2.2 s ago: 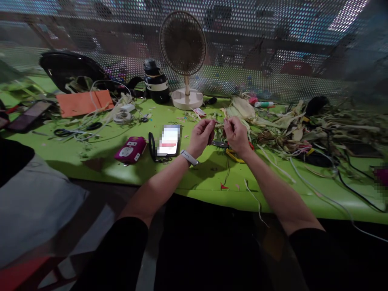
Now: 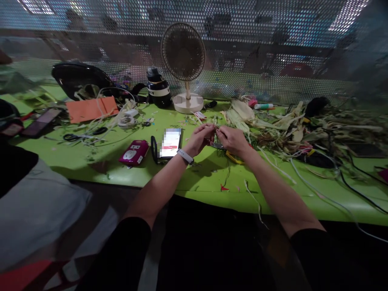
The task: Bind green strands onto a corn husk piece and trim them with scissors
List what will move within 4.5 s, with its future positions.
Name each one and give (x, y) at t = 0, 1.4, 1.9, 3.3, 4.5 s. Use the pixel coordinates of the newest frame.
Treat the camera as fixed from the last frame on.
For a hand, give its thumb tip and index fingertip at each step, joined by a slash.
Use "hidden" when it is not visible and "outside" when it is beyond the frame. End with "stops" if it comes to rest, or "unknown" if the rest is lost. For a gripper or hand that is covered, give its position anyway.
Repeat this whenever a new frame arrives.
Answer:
left hand: (216, 126)/(213, 130) (214, 122)/(210, 131) (218, 126)/(220, 127) (223, 137)/(218, 139) (223, 135)/(221, 134)
right hand: (215, 133)/(219, 139) (219, 133)/(222, 141) (218, 135)/(221, 142) (221, 126)/(228, 134) (220, 124)/(225, 134)

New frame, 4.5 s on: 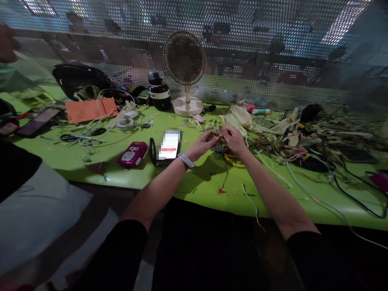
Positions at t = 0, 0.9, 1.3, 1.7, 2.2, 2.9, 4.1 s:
left hand: (222, 139)/(219, 137) (217, 133)/(216, 126) (220, 136)/(220, 132) (215, 138)/(216, 138) (220, 135)/(219, 134) (217, 145)/(217, 147) (217, 133)/(215, 132)
right hand: (219, 127)/(224, 137) (220, 123)/(221, 132) (219, 128)/(222, 137) (219, 124)/(224, 134) (218, 129)/(221, 131) (214, 135)/(222, 141) (222, 125)/(222, 138)

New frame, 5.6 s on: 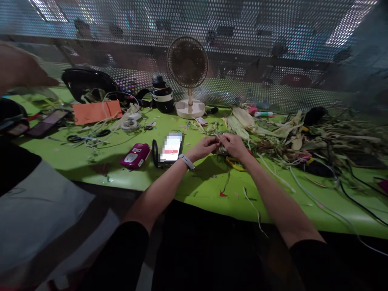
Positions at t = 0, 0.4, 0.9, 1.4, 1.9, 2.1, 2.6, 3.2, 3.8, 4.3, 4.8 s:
small corn husk flower: (219, 141) (223, 144) (218, 139) (218, 141) (218, 140) (217, 141) (219, 137) (217, 137) (209, 128) (211, 130) (212, 133)
left hand: (222, 145)/(221, 147) (224, 146)/(222, 148) (219, 136)/(218, 139) (220, 135)/(214, 140) (220, 141)/(218, 142) (220, 142)/(218, 142) (216, 132)/(216, 135) (219, 134)/(215, 137) (187, 123)/(205, 122) (204, 126)/(209, 125) (209, 131)/(207, 130)
right hand: (219, 136)/(223, 144) (222, 132)/(226, 144) (221, 134)/(224, 143) (218, 137)/(220, 143) (219, 137)/(223, 142) (220, 137)/(223, 142) (222, 131)/(227, 140) (221, 135)/(224, 140) (219, 129)/(218, 139) (219, 130)/(218, 141) (214, 134)/(217, 141)

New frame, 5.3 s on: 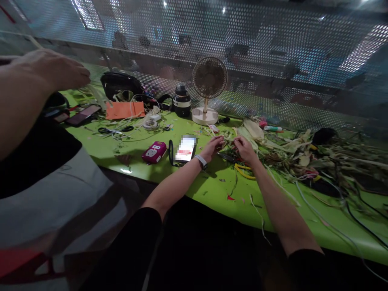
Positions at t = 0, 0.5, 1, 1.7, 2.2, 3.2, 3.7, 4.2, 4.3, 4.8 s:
small corn husk flower: (227, 140) (229, 140) (229, 141) (230, 143) (223, 134) (233, 146) (229, 140) (221, 134) (221, 133) (228, 136)
thin binding strand: hidden hidden hidden hidden hidden hidden hidden (223, 116) (225, 117) (230, 129)
left hand: (224, 138)/(224, 138) (228, 141)/(226, 144) (231, 142)/(229, 144) (231, 146)/(230, 146) (225, 139)/(224, 138) (233, 149)/(231, 150) (227, 143)/(226, 144) (221, 136)/(220, 137) (220, 135)/(219, 136) (227, 138)/(226, 139)
right hand: (232, 141)/(233, 142) (231, 145)/(232, 139) (229, 143)/(230, 144) (232, 140)/(232, 142) (214, 134)/(215, 136) (237, 139)/(238, 139) (220, 127)/(220, 124) (221, 113)/(223, 116) (224, 115)/(225, 117) (230, 130)/(231, 130)

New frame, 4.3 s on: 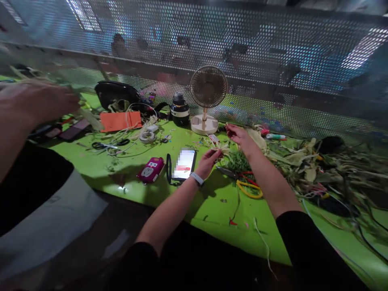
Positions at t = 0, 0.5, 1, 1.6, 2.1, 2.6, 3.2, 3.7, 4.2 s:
small corn husk flower: (222, 148) (230, 152) (232, 153) (230, 153) (229, 152) (229, 155) (230, 160) (229, 159) (228, 155)
thin binding strand: (226, 127) (232, 144) (231, 151) (229, 152) (229, 151) (230, 155) (231, 160) (230, 156) hidden
left hand: (222, 151)/(220, 150) (229, 156)/(228, 154) (230, 158)/(230, 154) (230, 157)/(228, 155) (232, 159)/(230, 155) (228, 157)/(227, 156) (231, 164)/(231, 162) (230, 161)/(227, 161) (228, 157)/(225, 155)
right hand: (225, 125)/(227, 127) (232, 146)/(233, 145) (233, 151)/(232, 151) (232, 154)/(229, 154) (230, 153)/(230, 153) (230, 154)/(234, 154) (229, 160)/(232, 160) (229, 153)/(232, 157) (238, 147)/(233, 143)

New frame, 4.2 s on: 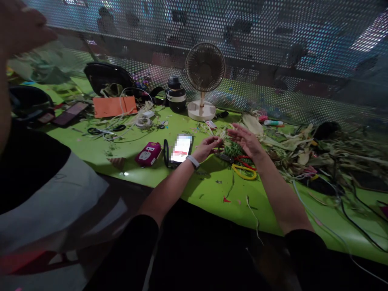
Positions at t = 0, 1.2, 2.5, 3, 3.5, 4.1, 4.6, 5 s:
small corn husk flower: (223, 140) (229, 152) (229, 146) (222, 136) hidden hidden hidden hidden
thin binding strand: hidden (230, 153) (266, 144) hidden hidden hidden hidden hidden
broad pale corn husk: hidden hidden (268, 142) (269, 139) (275, 121) (238, 161) (237, 162) (238, 164)
left hand: (223, 142)/(221, 141) (233, 158)/(229, 157) (229, 150)/(227, 146) (222, 143)/(221, 134) unknown
right hand: (232, 132)/(229, 129) (227, 154)/(231, 158) (263, 144)/(263, 150) (278, 144)/(275, 140) (277, 126)/(275, 127) (241, 151)/(242, 153) (242, 152)/(243, 153) (246, 152)/(244, 155)

